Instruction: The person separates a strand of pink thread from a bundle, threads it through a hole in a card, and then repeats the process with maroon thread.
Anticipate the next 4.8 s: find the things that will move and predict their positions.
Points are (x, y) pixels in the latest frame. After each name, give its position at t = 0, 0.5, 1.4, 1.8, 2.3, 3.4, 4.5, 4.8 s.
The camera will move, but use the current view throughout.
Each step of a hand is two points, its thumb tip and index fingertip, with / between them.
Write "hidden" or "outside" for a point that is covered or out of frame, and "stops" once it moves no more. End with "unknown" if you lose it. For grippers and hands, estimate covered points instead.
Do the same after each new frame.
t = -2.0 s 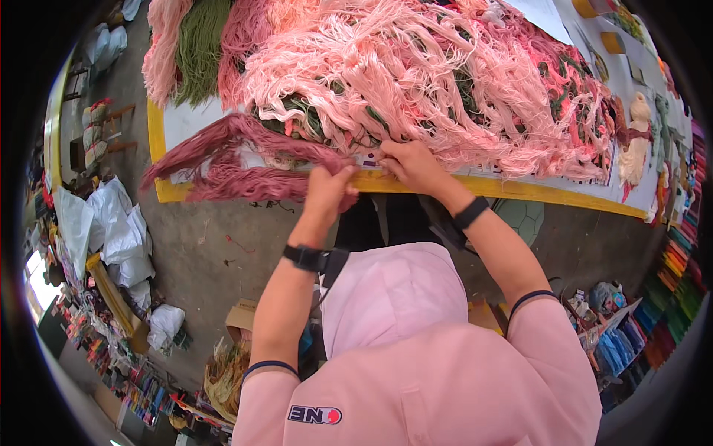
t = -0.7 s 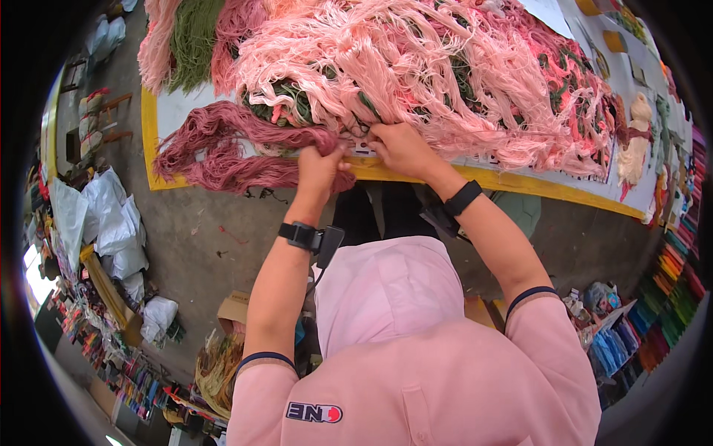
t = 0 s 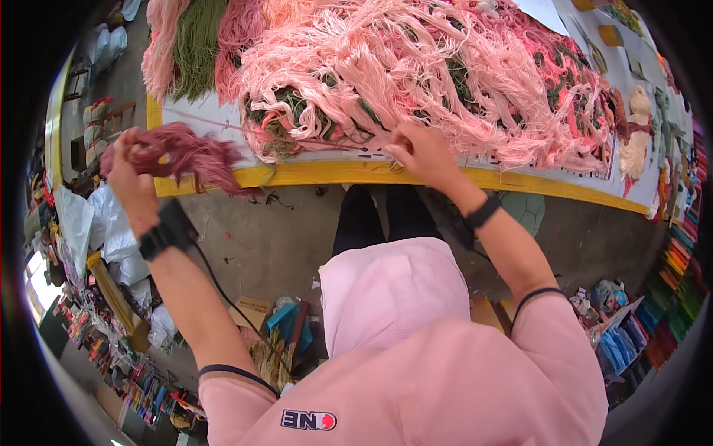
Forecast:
maroon thread bundle: (178, 154) (255, 144) (252, 138) (249, 136) (249, 125) (288, 83) (290, 105) (283, 101)
pile of light pink threads: (410, 78) (412, 76) (430, 74) (434, 71) (462, 55) (428, 74) stops
left hand: (132, 130)/(139, 128) (360, 146)/(360, 152) (351, 101)/(355, 103) (349, 102)/(353, 111) (345, 108)/(343, 119) (334, 96)/(355, 95) (358, 132)/(361, 112) (358, 133)/(361, 112)
right hand: (389, 154)/(393, 150) (479, 97)/(478, 98) (447, 153)/(445, 143) (519, 101)/(521, 90) (412, 102)/(387, 85) (397, 108)/(397, 94) (368, 135)/(364, 143) (379, 131)/(376, 135)

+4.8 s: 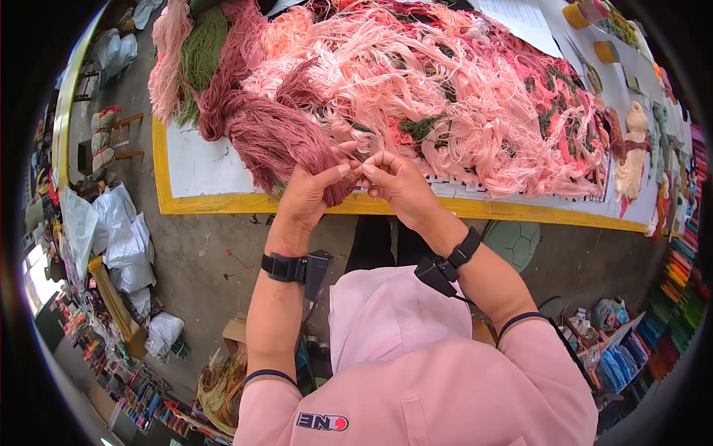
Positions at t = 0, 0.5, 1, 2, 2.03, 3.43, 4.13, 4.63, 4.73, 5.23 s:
maroon thread bundle: (276, 136) (271, 134) (282, 139) (214, 143) (215, 139) (273, 166) (272, 168) (243, 159) (217, 159) (285, 173)
left hand: (346, 168)/(351, 146) (322, 160)/(331, 150) (364, 166)/(365, 169) (120, 189)/(120, 198) (121, 186)/(122, 197) (366, 179)/(363, 172) (339, 175)/(342, 170) (204, 130)/(210, 121) (167, 137)/(170, 131) (345, 167)/(368, 163)
right hand: (367, 165)/(364, 170) (403, 155)/(394, 159) (381, 173)/(373, 178) (620, 178)/(624, 175) (622, 180)/(628, 177) (378, 177)/(379, 174) (377, 182)/(380, 179) (377, 176)/(377, 178) (376, 175)/(376, 177) (360, 192)/(362, 193)

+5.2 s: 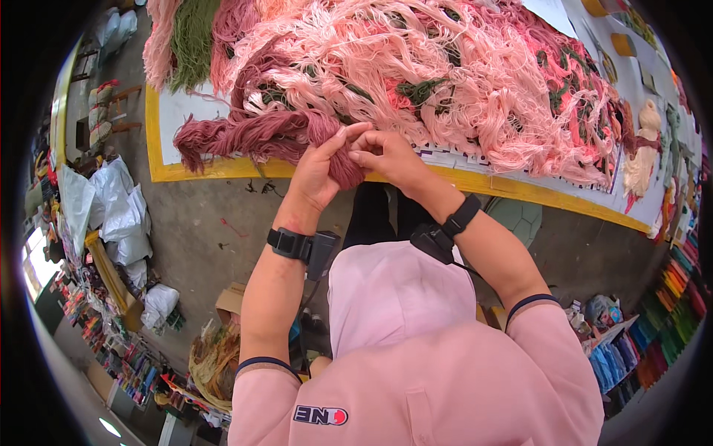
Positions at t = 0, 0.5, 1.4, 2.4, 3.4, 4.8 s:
left hand: (337, 128)/(362, 126) (353, 145)/(351, 123) (340, 150)/(346, 138) (366, 152)/(371, 151) (366, 144)/(372, 145) (361, 146)/(360, 127)
right hand: (352, 155)/(354, 158) (362, 150)/(361, 155) (378, 148)/(376, 157) (387, 142)/(390, 140) (382, 145)/(385, 145) (375, 147)/(375, 152)

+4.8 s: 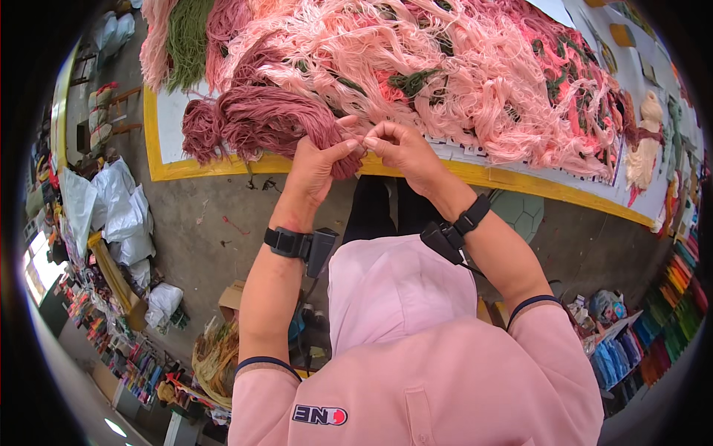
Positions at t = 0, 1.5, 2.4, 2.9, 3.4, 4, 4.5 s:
maroon thread bundle: (273, 120) (272, 131) (251, 112) (271, 132) (275, 132) stops
left hand: (354, 138)/(353, 120) (376, 144)/(380, 146) (319, 66)/(303, 84) (377, 143)/(376, 141) (377, 137)/(370, 144) (369, 133)/(372, 137) (365, 132)/(370, 133)
right hand: (368, 140)/(369, 144) (392, 140)/(395, 136) (395, 146)/(399, 142) (390, 138)/(397, 135) (390, 135)/(395, 131) (390, 140)/(393, 138) (391, 136)/(396, 137)

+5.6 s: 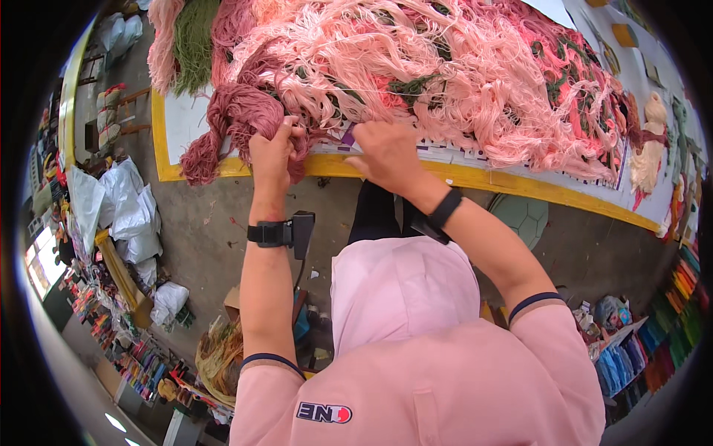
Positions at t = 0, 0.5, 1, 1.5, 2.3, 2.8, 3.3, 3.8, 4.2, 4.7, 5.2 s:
maroon thread bundle: (245, 117) (237, 114) (226, 116) (201, 124) (295, 97) (302, 100) (298, 98) (295, 100) (285, 90) (262, 88) (297, 105)
left hand: (290, 118)/(297, 118) (273, 108)/(277, 107) (269, 78)/(268, 78) (135, 109)/(133, 111) (362, 123)/(390, 124) (380, 148)/(381, 129) (380, 150)/(382, 134) (379, 155)/(381, 135) (344, 143)/(357, 139) (323, 130)/(327, 127) (391, 151)/(386, 154)
right hand: (355, 156)/(368, 146) (398, 159)/(401, 160) (399, 156)/(402, 157) (406, 159)/(409, 158) (380, 154)/(382, 157) (397, 157)/(396, 164) (384, 166)/(384, 168) (395, 170)/(395, 176) (427, 176)/(423, 181) (612, 168)/(613, 158) (423, 142)/(426, 143)

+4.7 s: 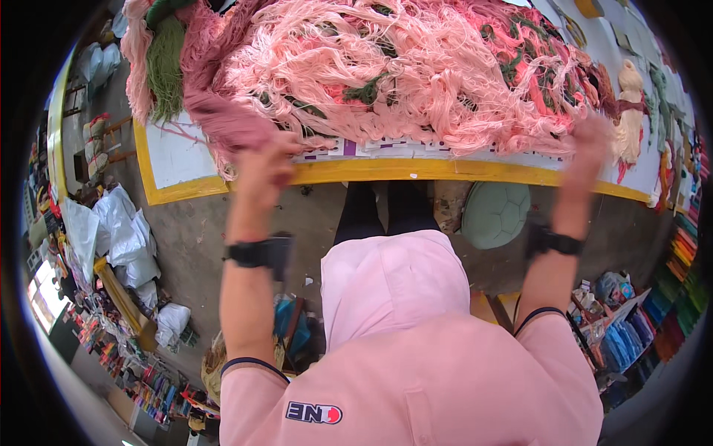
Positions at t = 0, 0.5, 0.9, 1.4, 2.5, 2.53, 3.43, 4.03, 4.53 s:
maroon thread bundle: (226, 111) (264, 121) (261, 123) (260, 120) (267, 114) (268, 113) (274, 116) (211, 143) (263, 128)
left hand: (284, 142)/(289, 139) (357, 154)/(353, 157) (358, 150)/(356, 149) (347, 150)/(346, 152) (335, 130)/(356, 122) (337, 131)/(358, 123) (359, 144)/(355, 127) (134, 196)/(126, 189) (364, 146)/(361, 150)
right hand: (579, 139)/(578, 129) (384, 140)/(386, 142) (370, 144)/(371, 141) (372, 142)/(373, 139) (357, 154)/(359, 155) (354, 155)/(355, 157) (373, 143)/(369, 148) (591, 135)/(594, 148) (382, 147)/(384, 143)

